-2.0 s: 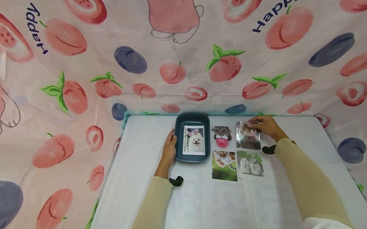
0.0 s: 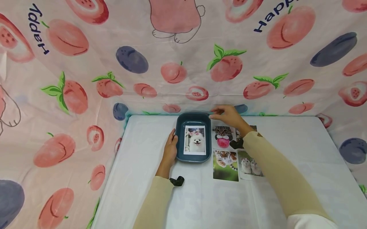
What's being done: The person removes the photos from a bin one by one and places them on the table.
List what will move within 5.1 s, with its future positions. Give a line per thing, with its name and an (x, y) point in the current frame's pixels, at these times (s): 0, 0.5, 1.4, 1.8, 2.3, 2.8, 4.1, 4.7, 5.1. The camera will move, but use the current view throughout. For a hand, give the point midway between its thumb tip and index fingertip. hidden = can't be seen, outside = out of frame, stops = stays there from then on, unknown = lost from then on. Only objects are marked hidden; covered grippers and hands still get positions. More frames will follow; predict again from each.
white puppy photo: (195, 140) (195, 140) (192, 145) (192, 144) (191, 142) (191, 145) (219, 135) (268, 149) (280, 159)
right hand: (211, 114) (189, 122) (188, 131) (188, 131) (187, 128) (187, 130) (219, 118) (265, 132) (276, 141)

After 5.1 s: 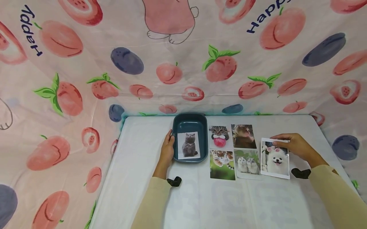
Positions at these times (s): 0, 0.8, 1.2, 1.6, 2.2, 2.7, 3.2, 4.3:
right hand: (271, 141) (269, 145) (269, 146) (268, 142) (231, 127) (196, 124) (184, 129) (185, 132)

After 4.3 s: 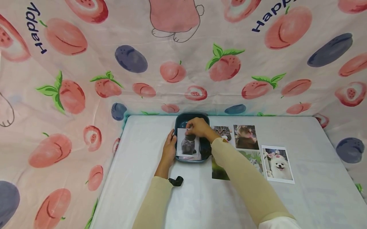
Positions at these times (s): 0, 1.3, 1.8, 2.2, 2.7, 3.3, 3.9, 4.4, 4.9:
dark gray cat photo: (188, 142) (187, 143) (190, 137) (213, 132) (243, 137) (271, 132) stops
right hand: (187, 132) (188, 132) (193, 126) (215, 121) (246, 125) (273, 121) (272, 122) (271, 122) (269, 118)

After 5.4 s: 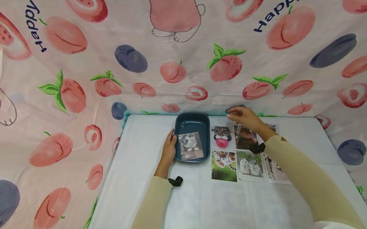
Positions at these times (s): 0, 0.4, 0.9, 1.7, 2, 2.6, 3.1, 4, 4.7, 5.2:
gray and white kitten photo: (190, 146) (190, 146) (190, 146) (188, 147) (187, 146) (189, 146) (215, 138) (287, 143) (303, 155) (301, 154)
right hand: (228, 114) (196, 124) (187, 129) (186, 136) (186, 134) (191, 133) (215, 123) (286, 130) (303, 141) (301, 141)

